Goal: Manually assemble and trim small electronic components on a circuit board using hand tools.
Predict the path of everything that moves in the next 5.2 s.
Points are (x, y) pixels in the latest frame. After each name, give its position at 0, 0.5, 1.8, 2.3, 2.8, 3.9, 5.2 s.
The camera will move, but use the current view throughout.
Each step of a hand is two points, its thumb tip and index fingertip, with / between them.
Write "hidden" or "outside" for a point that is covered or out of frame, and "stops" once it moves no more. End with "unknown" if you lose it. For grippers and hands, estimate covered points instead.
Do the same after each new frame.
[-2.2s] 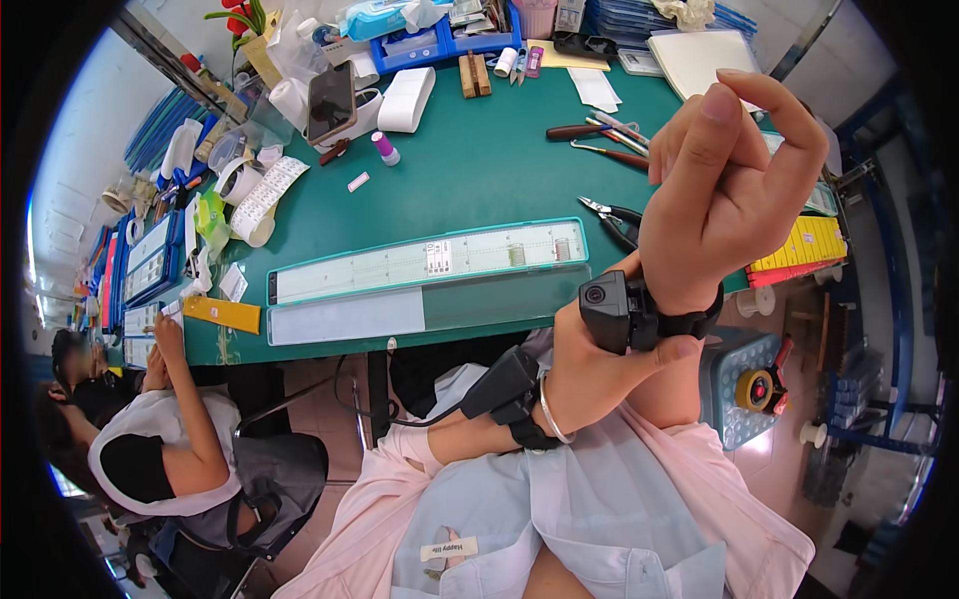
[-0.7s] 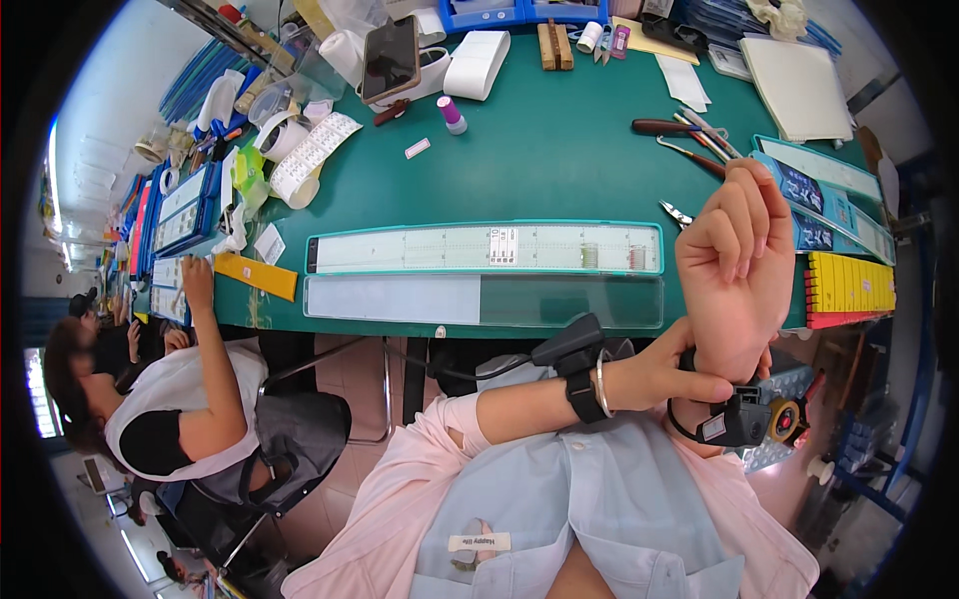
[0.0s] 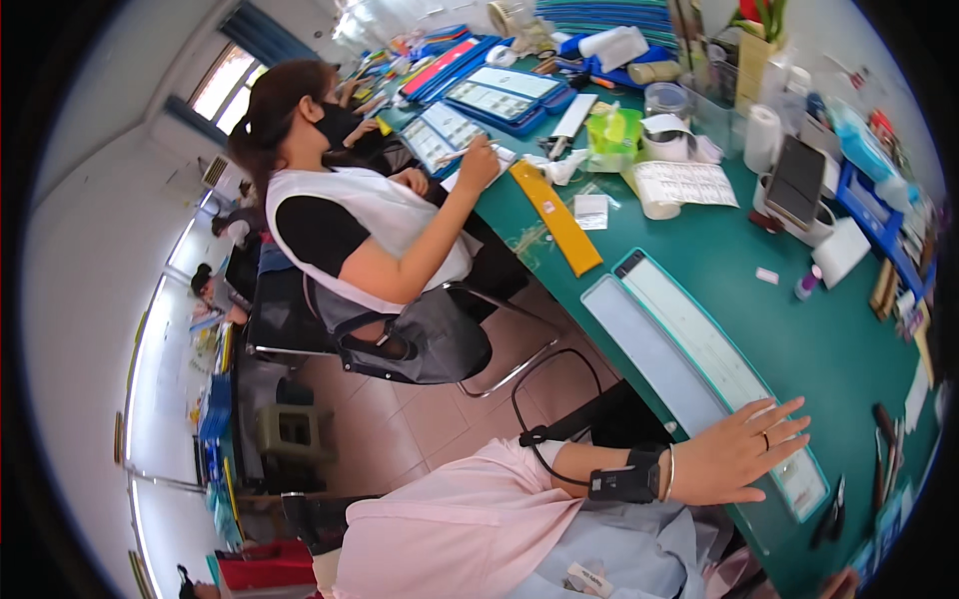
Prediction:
left hand: (758, 498)/(800, 438) (759, 487)/(793, 418) (762, 482)/(783, 443) (754, 480)/(786, 441) (749, 458)/(778, 432) (753, 463)/(782, 438) (782, 497)/(778, 491)
right hand: (849, 560)/(850, 555) (842, 535)/(841, 528) (847, 397)/(843, 386) (877, 481)/(879, 468) unknown

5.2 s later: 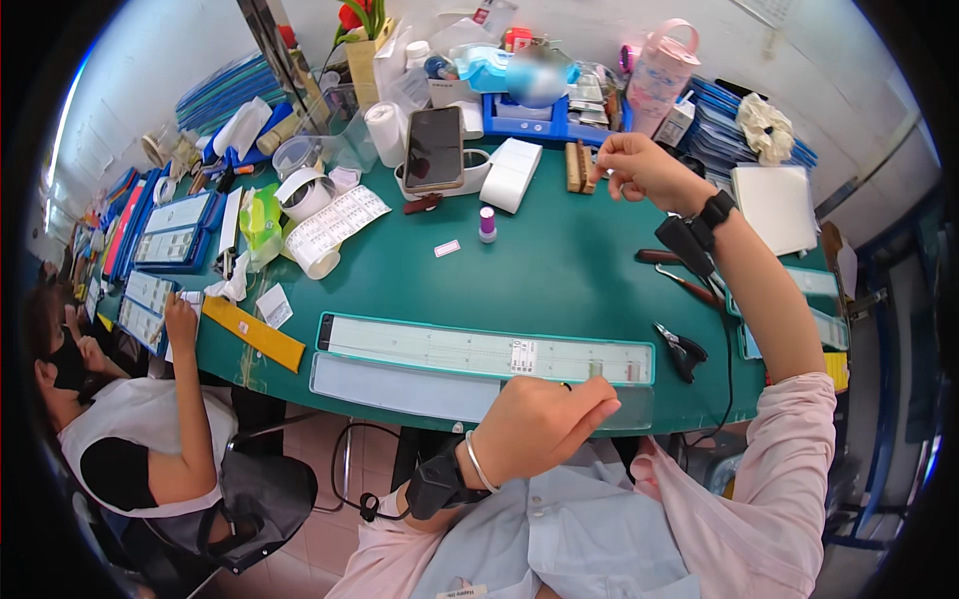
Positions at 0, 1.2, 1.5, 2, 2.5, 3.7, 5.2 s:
wooden-handled hook tool: (691, 288) (691, 288) (691, 288) (691, 288) (691, 288) (680, 280) (628, 431)
left hand: (604, 407)/(595, 406) (591, 392)/(589, 384) (583, 348)/(577, 290) (595, 370)/(605, 352) (578, 412)/(597, 390) (570, 455)/(569, 446) (569, 440)/(570, 431)
right hand: (598, 161)/(600, 166) (599, 192)/(606, 192) (614, 299)/(615, 290) (600, 162)/(608, 170) (585, 153)/(591, 158) (698, 300)/(698, 286) (637, 419)/(638, 451)

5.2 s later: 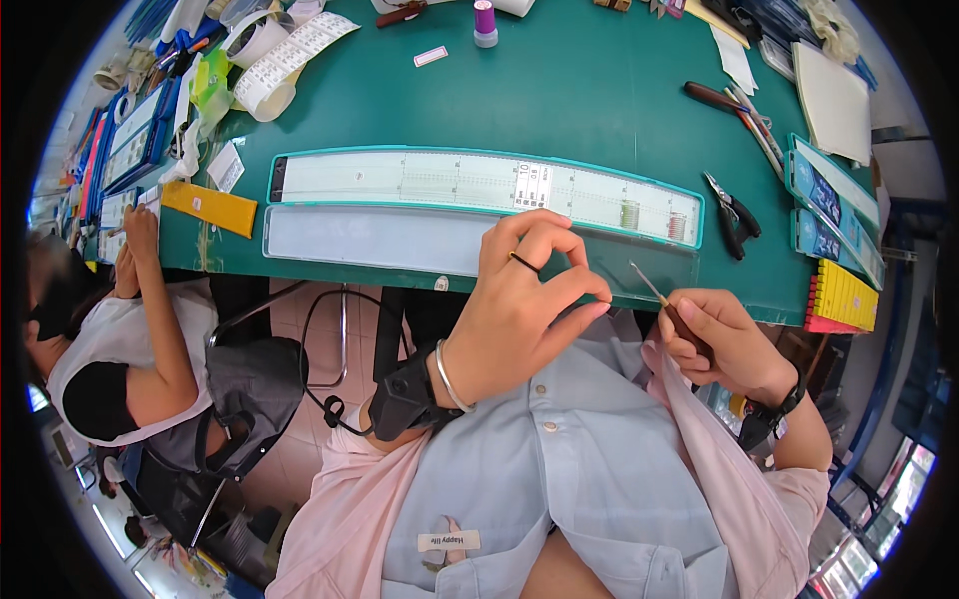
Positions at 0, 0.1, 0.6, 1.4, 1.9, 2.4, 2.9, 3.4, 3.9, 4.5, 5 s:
wooden-handled hook tool: (670, 310) (670, 309) (656, 312) (675, 297) (689, 286) (676, 281) (675, 270) (711, 192) (733, 131) stops
thin clear line with small hook: hidden hidden hidden hidden hidden hidden hidden hidden (615, 232) (630, 226) (653, 234)
left hand: (592, 310)/(596, 298) (591, 308)/(595, 298) (587, 306)/(599, 295) (614, 303)/(652, 280) (609, 277)/(628, 270) (607, 265)/(614, 250) (617, 271)/(614, 259) (607, 250)/(586, 213) (602, 250)/(561, 211) (603, 247)/(539, 237) (625, 251)/(562, 255)
right hand: (682, 296)/(678, 338) (680, 292)/(677, 338) (662, 300)/(656, 343) (674, 352)/(684, 343) (695, 292)/(710, 271) (694, 277)/(699, 257) (701, 273)/(698, 247) (727, 178)/(722, 121) (631, 258)/(626, 221) (661, 244)/(658, 220) (684, 249)/(679, 232)

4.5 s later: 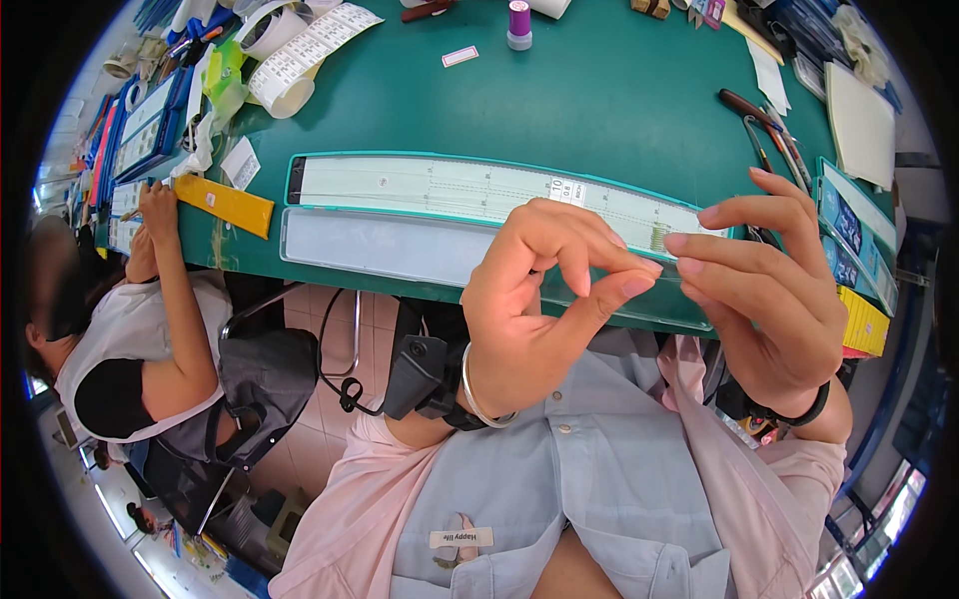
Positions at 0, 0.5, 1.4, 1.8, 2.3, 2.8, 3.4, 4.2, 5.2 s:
thin clear line with small hook: (667, 264) (689, 273) (718, 280) (717, 279) (720, 285) (743, 248) (721, 140) hidden hidden
left hand: (637, 280)/(577, 272) (658, 285)/(600, 294) (668, 290)/(614, 321) (671, 290)/(617, 320) (689, 296)/(652, 311) (714, 262)/(725, 196) (698, 151)/(698, 92) outside/(610, 1) (671, 146)/(682, 108)
right hand: (694, 282)/(696, 262) (715, 287)/(714, 274) (752, 267)/(749, 262) (746, 278)/(748, 273) (726, 303)/(746, 272) (753, 249)/(759, 235) (749, 148)/(742, 142) (684, 221)/(686, 184) (761, 123)/(742, 144)

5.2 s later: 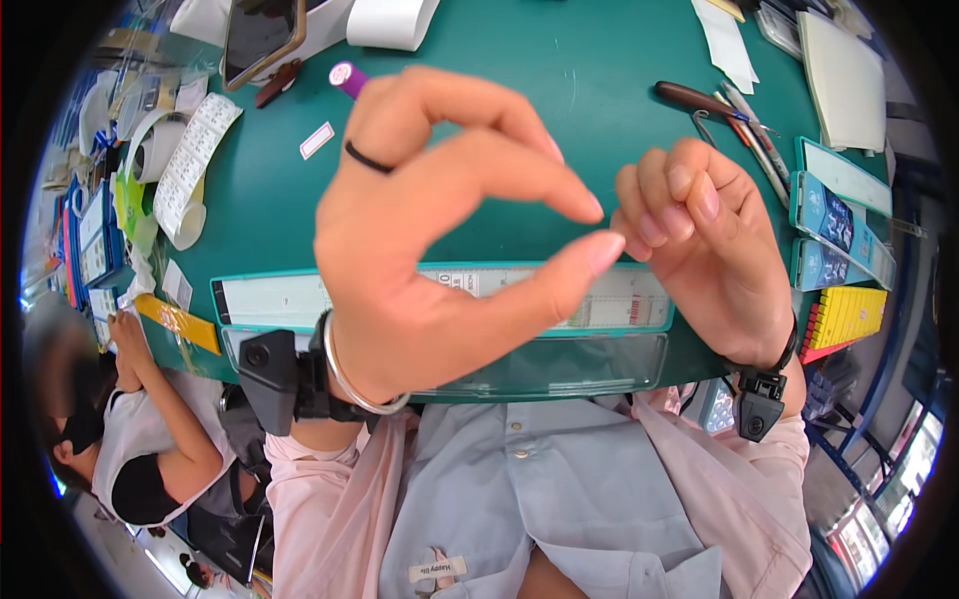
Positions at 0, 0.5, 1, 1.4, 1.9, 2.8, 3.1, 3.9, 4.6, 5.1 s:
black-handled pliers: (702, 262) (702, 262) (702, 262) (702, 262) (702, 262) (814, 262) (722, 220) (722, 215) (728, 227) (733, 237)
thin clear line with small hook: hidden (654, 234) (650, 239) (644, 241) (617, 224) (647, 222) (637, 248) (646, 239) stops
left hand: (557, 236)/(559, 192) (601, 261)/(610, 224) (587, 257)/(588, 226) (585, 257)/(584, 229) (565, 241)/(568, 224) (588, 256)/(601, 238) (586, 261)/(596, 243) (598, 274)/(609, 248) (592, 268)/(607, 239) (587, 264)/(604, 234)
right hand: (701, 181)/(673, 203) (693, 225)/(660, 224) (649, 270)/(670, 234) (644, 237)/(656, 216) (832, 223)/(848, 193) (822, 298)/(832, 250) (740, 246)/(805, 148) (749, 290)/(824, 190) (738, 269)/(823, 205) (731, 264)/(827, 212)

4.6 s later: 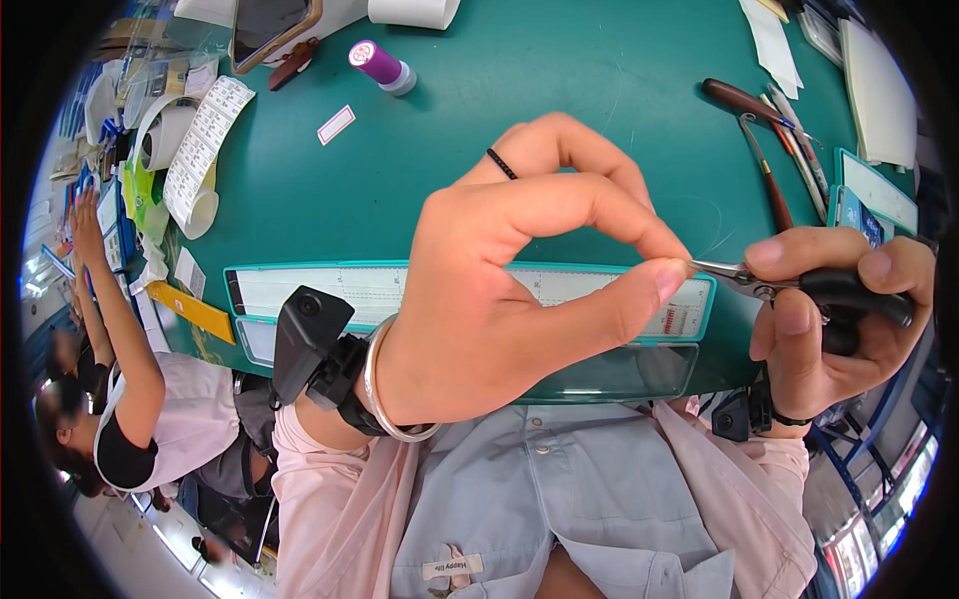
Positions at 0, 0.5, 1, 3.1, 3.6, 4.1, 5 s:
black-handled pliers: (802, 289) (802, 296) (804, 300) (790, 291) (860, 190) (750, 210) (736, 180)
thin clear line with small hook: (691, 259) (693, 262) hidden (690, 266) (650, 191) (656, 244) (686, 286)
right hand: (787, 306)/(876, 253) (779, 298)/(877, 259) (797, 305)/(880, 262) (784, 292)/(874, 256) (857, 174)/(865, 139) (738, 219)/(765, 196) (696, 298)/(707, 275)

